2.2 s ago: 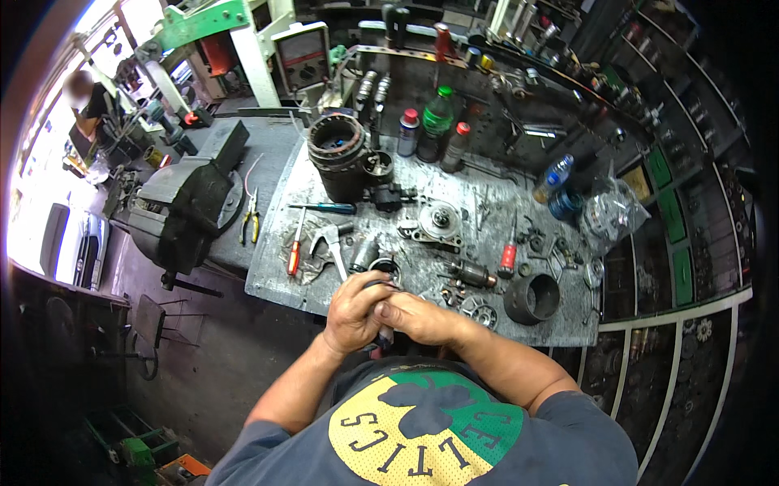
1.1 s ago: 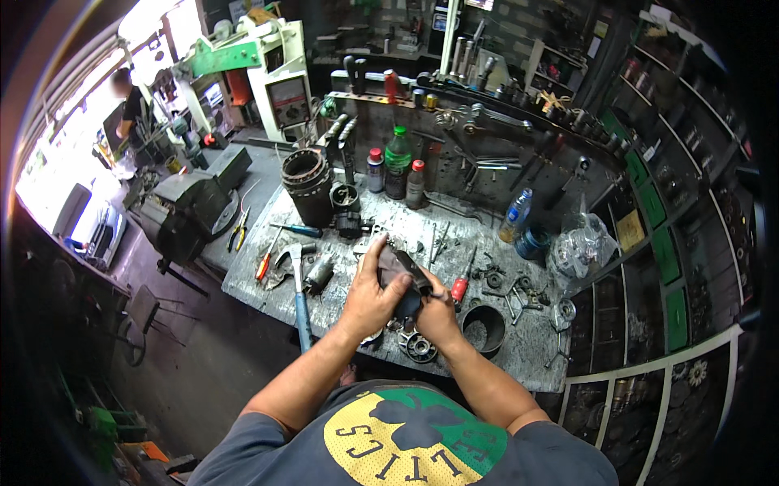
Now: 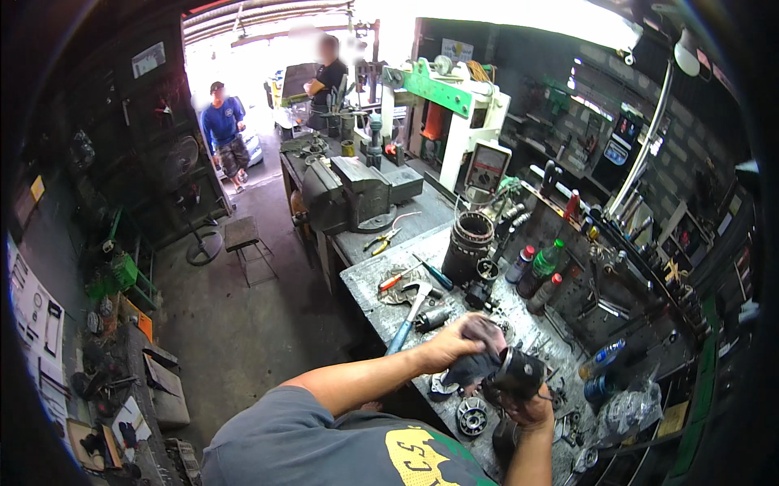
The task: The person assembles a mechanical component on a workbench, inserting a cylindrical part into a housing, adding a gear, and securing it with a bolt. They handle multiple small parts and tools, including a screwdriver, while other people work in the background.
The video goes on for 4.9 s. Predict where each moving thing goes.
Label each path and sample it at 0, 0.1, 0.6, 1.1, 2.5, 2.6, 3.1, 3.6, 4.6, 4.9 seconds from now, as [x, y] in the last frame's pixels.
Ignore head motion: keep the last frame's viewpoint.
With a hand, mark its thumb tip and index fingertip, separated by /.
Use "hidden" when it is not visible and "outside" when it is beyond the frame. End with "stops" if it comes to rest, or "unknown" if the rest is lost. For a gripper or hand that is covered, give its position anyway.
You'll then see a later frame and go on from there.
dark metal cylindrical motor casing: [519, 374] [517, 381] [504, 384] [492, 387] [476, 346] [476, 347] [465, 356] [459, 335] stops
dark blue and pink rag: [478, 350] [468, 331] [507, 375] [486, 394] [504, 367] [510, 366] [490, 346] [450, 369] [481, 343] [488, 335]
left hand: [487, 340]/[493, 322] [478, 316]/[488, 308] [505, 387]/[512, 357] [476, 410]/[497, 361] [468, 331]/[496, 337] [466, 328]/[495, 335] [465, 337]/[482, 347] [445, 311]/[466, 319] [462, 335]/[464, 324] [471, 345]/[464, 327]
right hand: [530, 377]/[509, 368] [521, 376]/[506, 370] [495, 379]/[490, 375] [498, 383]/[490, 389] [517, 365]/[500, 354] [540, 359]/[522, 348] [498, 354]/[488, 340] [444, 391]/[463, 360] [470, 347]/[469, 340] [481, 339]/[472, 338]

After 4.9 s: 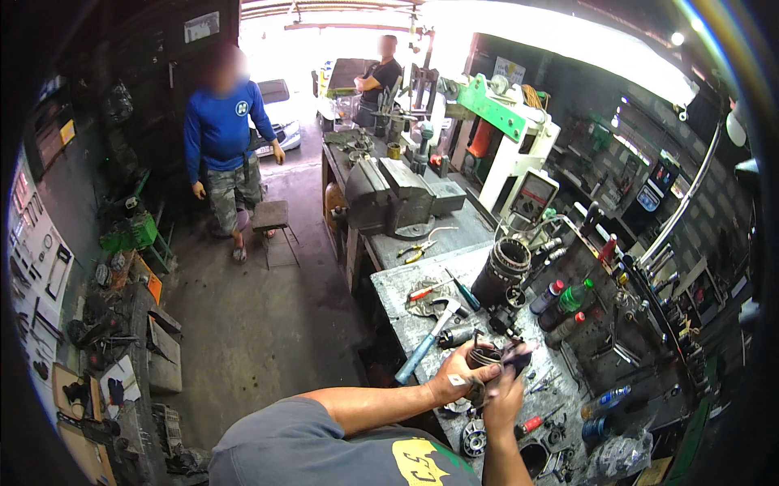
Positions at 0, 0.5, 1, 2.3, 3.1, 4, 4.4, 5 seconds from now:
dark metal cylindrical motor casing: [483, 360] [461, 328] [471, 337] [516, 389] [499, 380] [495, 396] [494, 381] [514, 392]
dark blue and pink rag: [514, 362] [466, 355] [502, 393] [486, 408] [486, 363] [498, 374] [484, 354] [521, 367]
left hand: [496, 369]/[491, 351] [446, 302]/[482, 316] [457, 316]/[479, 323] [483, 339]/[504, 351] [504, 354]/[491, 353] [503, 376]/[502, 339] [494, 357]/[492, 353] [518, 372]/[522, 376]
right hand: [507, 365]/[496, 363] [453, 384]/[484, 356] [505, 382]/[507, 364] [547, 394]/[525, 359] [531, 382]/[491, 368] [507, 388]/[496, 372] [510, 382]/[508, 367] [512, 393]/[548, 387]

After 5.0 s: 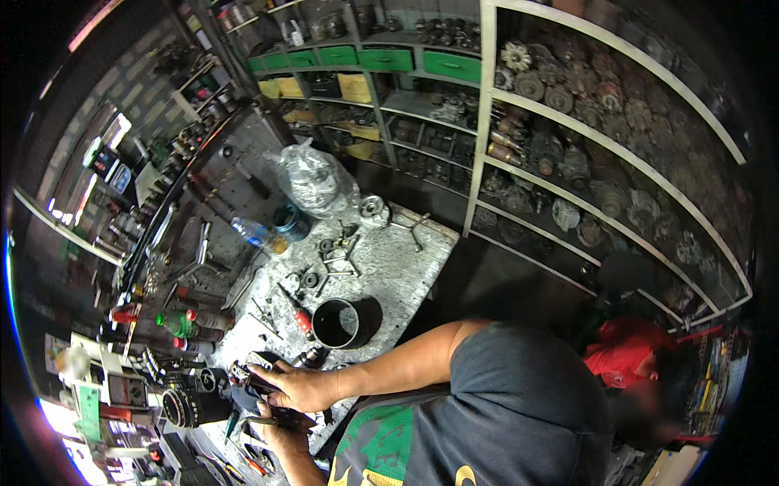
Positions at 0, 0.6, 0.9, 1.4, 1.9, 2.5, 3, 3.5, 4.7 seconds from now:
dark metal cylindrical motor casing: [270, 391] [279, 377] [305, 368] [314, 374] [291, 394] [283, 409] [280, 394] [274, 430] [287, 436]
dark blue and pink rag: [246, 394] [246, 369] [270, 367] [237, 418] [256, 399] [290, 432] [272, 419] [215, 368] [306, 336]
left hand: [249, 403]/[257, 378] [253, 371]/[271, 349] [278, 367]/[276, 357] [227, 441]/[226, 400] [234, 413]/[264, 385] [254, 438]/[257, 397] [279, 443]/[266, 438] [248, 452]/[254, 424] [299, 425]/[274, 436]
right hand: [269, 403]/[248, 361] [306, 413]/[269, 347] [321, 403]/[287, 335] [307, 339]/[281, 387] [281, 361]/[271, 404] [267, 391]/[255, 372] [262, 376]/[254, 391] [237, 384]/[216, 366] [314, 328]/[300, 320]

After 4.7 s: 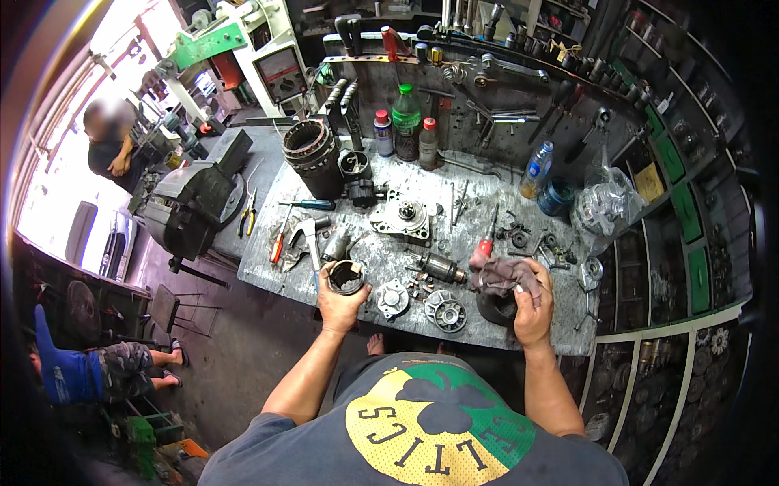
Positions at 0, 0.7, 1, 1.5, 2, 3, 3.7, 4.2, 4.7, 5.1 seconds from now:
dark blue and pink rag: [506, 278] [369, 295] [358, 284] [404, 205] [422, 199] [488, 189] [522, 276] [510, 262] [515, 283] [508, 282]
silver starter drive housing with pinion gear: [405, 216] [405, 216] [405, 216] [405, 216] [413, 224] [460, 227] [508, 282] [497, 266] [508, 281] [503, 272]
left hand: [369, 287]/[338, 264] [360, 291]/[358, 270] [340, 296]/[372, 274] [299, 285]/[296, 272] [301, 272]/[300, 262] [387, 296]/[367, 234] [509, 328]/[501, 268] [500, 307]/[500, 264] [503, 315]/[495, 265] [503, 317]/[506, 274]
right hand: [521, 285]/[519, 266] [387, 288]/[365, 280] [365, 287]/[355, 273] [399, 221]/[398, 210] [412, 197]/[416, 196] [488, 188]/[471, 192] [520, 287]/[522, 268] [505, 275]/[518, 252] [513, 273]/[521, 260] [510, 299]/[510, 286]

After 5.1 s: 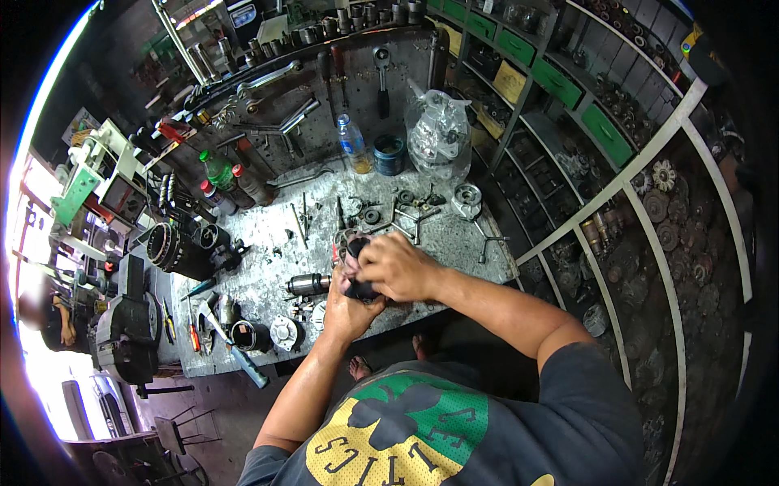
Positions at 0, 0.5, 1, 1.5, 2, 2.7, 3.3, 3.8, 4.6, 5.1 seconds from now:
dark blue and pink rag: [358, 267] [371, 227] [411, 293] [384, 290] [382, 252] [395, 296] [402, 287] [404, 262] [398, 281] [389, 289]
silver starter drive housing with pinion gear: [352, 260] [370, 267] [372, 266] [371, 260] [367, 269] [360, 274] [364, 273] [362, 274] [355, 281] [349, 290]
left hand: [384, 296]/[357, 260] [381, 297]/[345, 262] [383, 300]/[349, 262] [387, 300]/[371, 266] [379, 301]/[346, 263] [367, 303]/[338, 275] [375, 304]/[341, 270] [376, 305]/[340, 273] [376, 319]/[323, 274] [368, 331]/[318, 279]
right hand: [370, 280]/[361, 269] [375, 233]/[379, 227] [413, 287]/[408, 279] [406, 298]/[391, 291] [388, 262]/[389, 244] [405, 310]/[399, 298] [397, 290]/[400, 262] [403, 246]/[404, 230] [380, 277]/[377, 252] [370, 286]/[371, 257]

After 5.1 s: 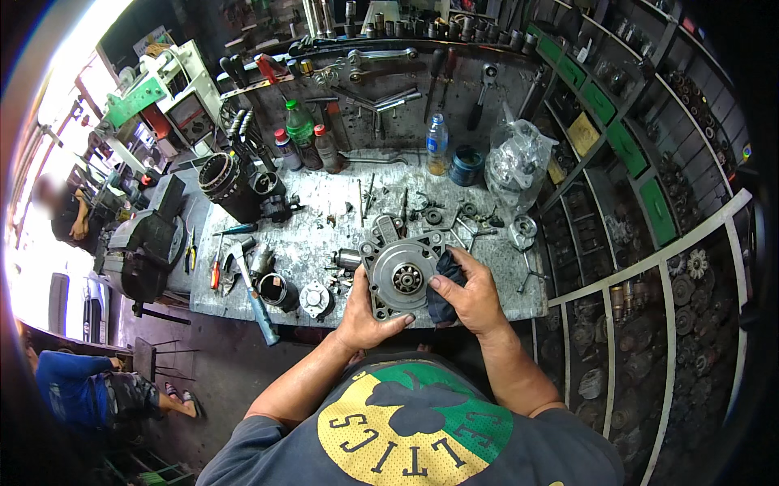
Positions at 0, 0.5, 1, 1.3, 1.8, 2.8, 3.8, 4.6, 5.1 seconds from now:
dark blue and pink rag: [446, 287] [417, 330] [389, 331] [402, 286] [402, 319] [406, 327] [380, 293] [419, 283] [433, 261]
silver starter drive housing with pinion gear: [403, 277] [379, 275] [361, 260] [345, 264] [353, 273] [349, 286] [354, 289] [333, 304] [336, 300]
left hand: [409, 321]/[376, 257] [375, 328]/[349, 236] [332, 287]/[356, 233] [329, 289]/[328, 232] [333, 292]/[337, 244] [292, 279]/[344, 258] [317, 295]/[355, 266] [299, 301]/[337, 277] [299, 299]/[340, 274]
right hand: [431, 278]/[436, 252] [405, 290]/[384, 289] [383, 285]/[367, 309] [384, 293]/[391, 254] [384, 277]/[378, 293] [393, 304]/[396, 295] [391, 310]/[396, 267] [430, 255]/[416, 261] [455, 236]/[429, 235]

